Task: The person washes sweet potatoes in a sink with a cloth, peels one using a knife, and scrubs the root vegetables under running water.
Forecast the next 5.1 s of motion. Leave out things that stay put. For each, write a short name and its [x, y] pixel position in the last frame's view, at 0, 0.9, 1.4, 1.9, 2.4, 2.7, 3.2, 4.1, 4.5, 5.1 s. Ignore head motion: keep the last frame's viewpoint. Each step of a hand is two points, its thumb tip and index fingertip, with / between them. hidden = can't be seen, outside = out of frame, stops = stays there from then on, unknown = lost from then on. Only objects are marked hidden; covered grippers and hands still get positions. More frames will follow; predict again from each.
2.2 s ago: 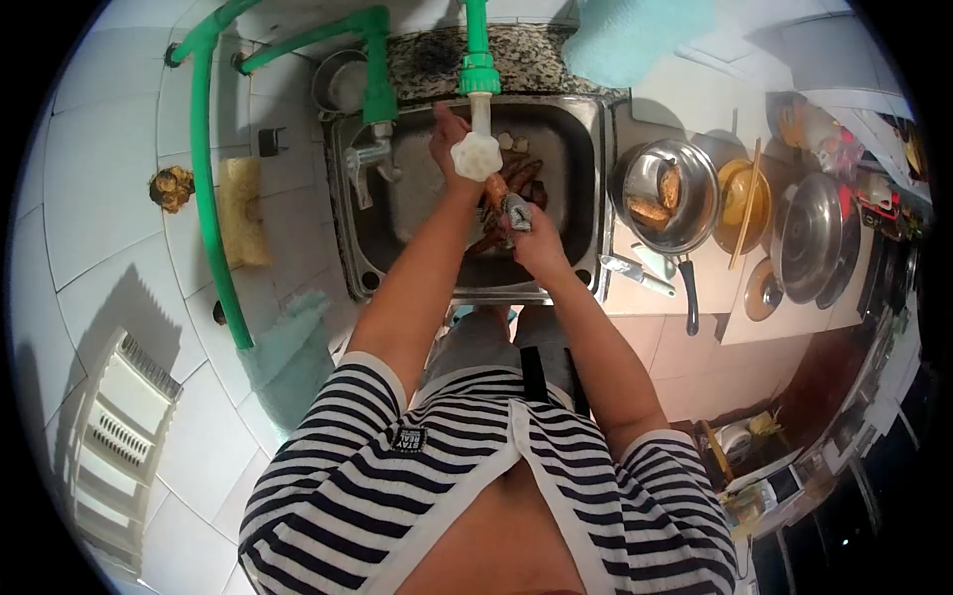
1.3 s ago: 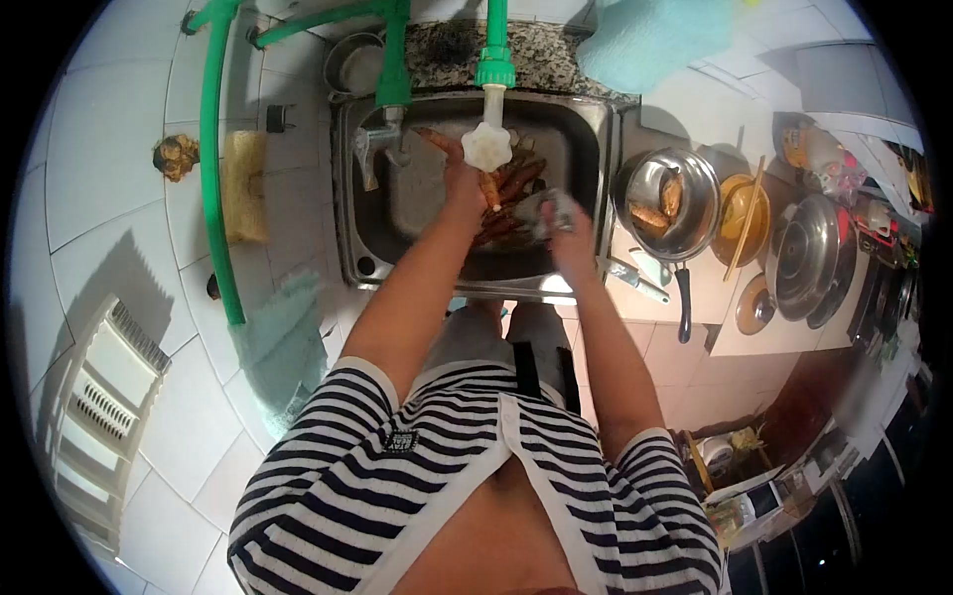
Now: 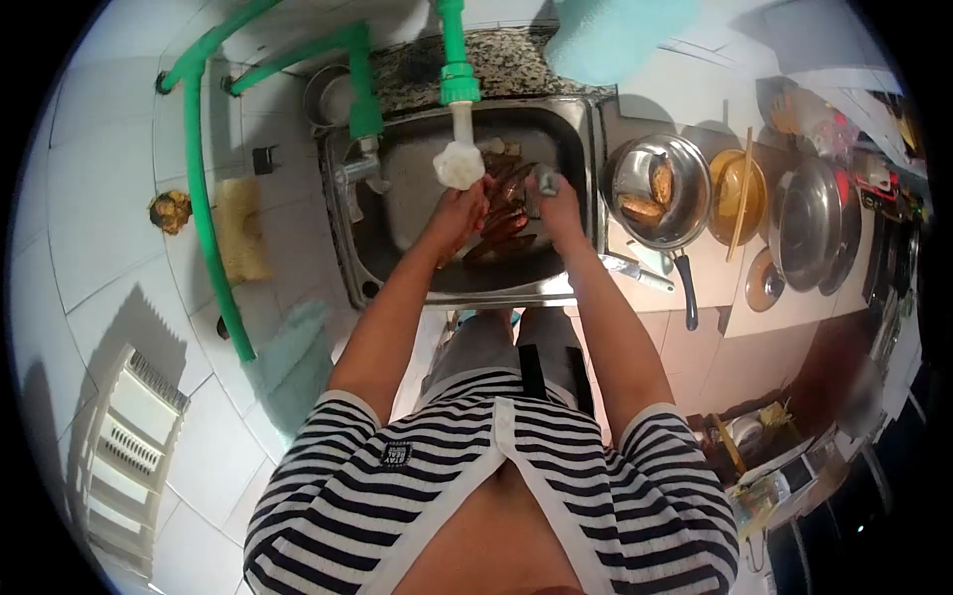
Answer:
gray scrubbing cloth: [545, 183] hidden hidden [533, 181] [533, 181] [533, 181] [533, 181] [533, 181] [530, 170] [485, 143]
long orange sweet potato: [471, 201] [461, 195] [463, 193] [494, 185] [474, 182] [449, 145] [485, 187] [645, 181] stops
left hand: [478, 178]/[489, 194] [486, 198]/[461, 191] [482, 199]/[463, 193] [477, 134]/[479, 131] [414, 118]/[437, 137] [396, 115]/[413, 129] [466, 125]/[484, 137] [482, 196]/[470, 190] [473, 195]/[453, 185] [461, 185]/[473, 207]
right hand: [528, 180]/[539, 178] [502, 186]/[504, 183] [514, 179]/[519, 183] [502, 190]/[486, 194] [484, 176]/[474, 193] [458, 152]/[464, 133] [489, 179]/[483, 195] [579, 211]/[570, 202] [529, 190]/[535, 178] [479, 140]/[483, 136]

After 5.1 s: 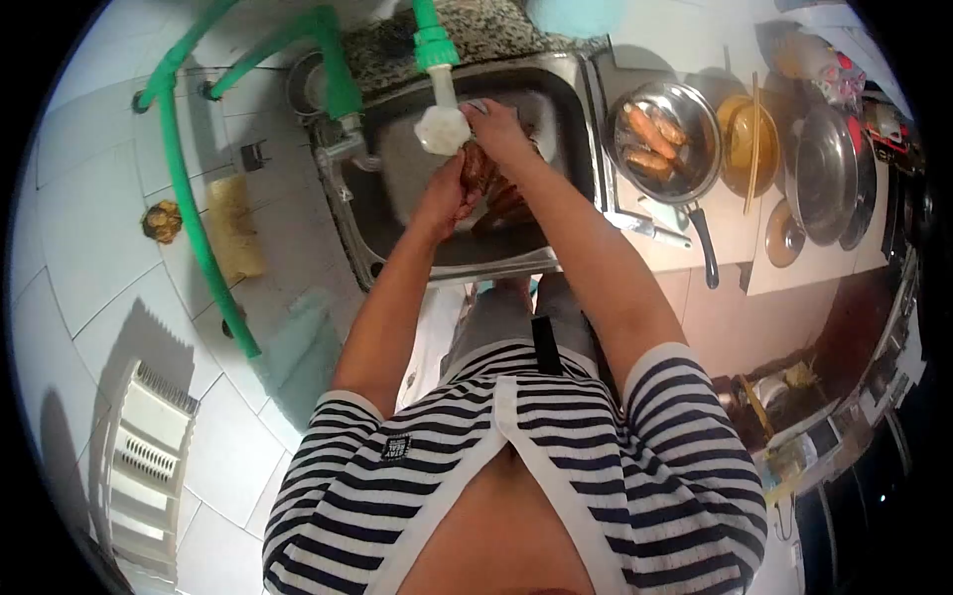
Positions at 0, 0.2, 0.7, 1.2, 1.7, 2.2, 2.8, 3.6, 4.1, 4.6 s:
gray scrubbing cloth: [476, 109] [499, 123] [477, 166] [488, 165] [487, 145] [481, 131] [488, 115] [490, 104] [496, 93] [470, 123]
left hand: [454, 154]/[470, 175] [444, 151]/[465, 172] [447, 141]/[469, 163] [460, 142]/[479, 165] [465, 156]/[488, 172] [452, 144]/[469, 162] [452, 143]/[462, 152] [457, 142]/[478, 155] [461, 143]/[484, 163] [450, 144]/[473, 145]
right hand: [469, 106]/[474, 101] [495, 111]/[500, 118] [473, 181]/[487, 170] [477, 184]/[484, 187] [480, 162]/[493, 133] [475, 135]/[477, 131] [479, 120]/[480, 110] [481, 123]/[486, 102] [489, 100]/[493, 93] [465, 145]/[474, 124]

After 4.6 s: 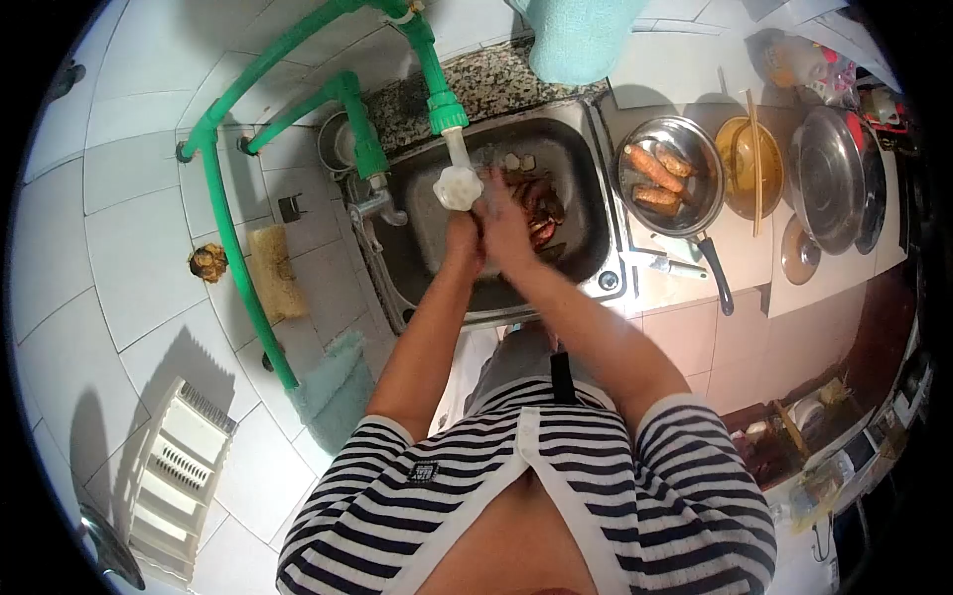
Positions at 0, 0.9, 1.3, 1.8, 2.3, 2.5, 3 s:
gray scrubbing cloth: [485, 177] [507, 160] [494, 183] [541, 179] [487, 183] [497, 156] [500, 165]
brown sweet potato: [479, 217] [498, 217] [485, 224] [510, 204] [494, 229] [499, 214] [497, 203]
left hand: [470, 197]/[490, 197] [480, 210]/[499, 225] [476, 202]/[492, 212] [474, 177]/[482, 182] [485, 200]/[496, 213] stops
right hand: [482, 198]/[489, 178] [497, 181]/[502, 152] [486, 202]/[490, 175] [518, 188]/[521, 193] [485, 189]/[491, 169] [492, 168]/[504, 168] [492, 175]/[504, 169]

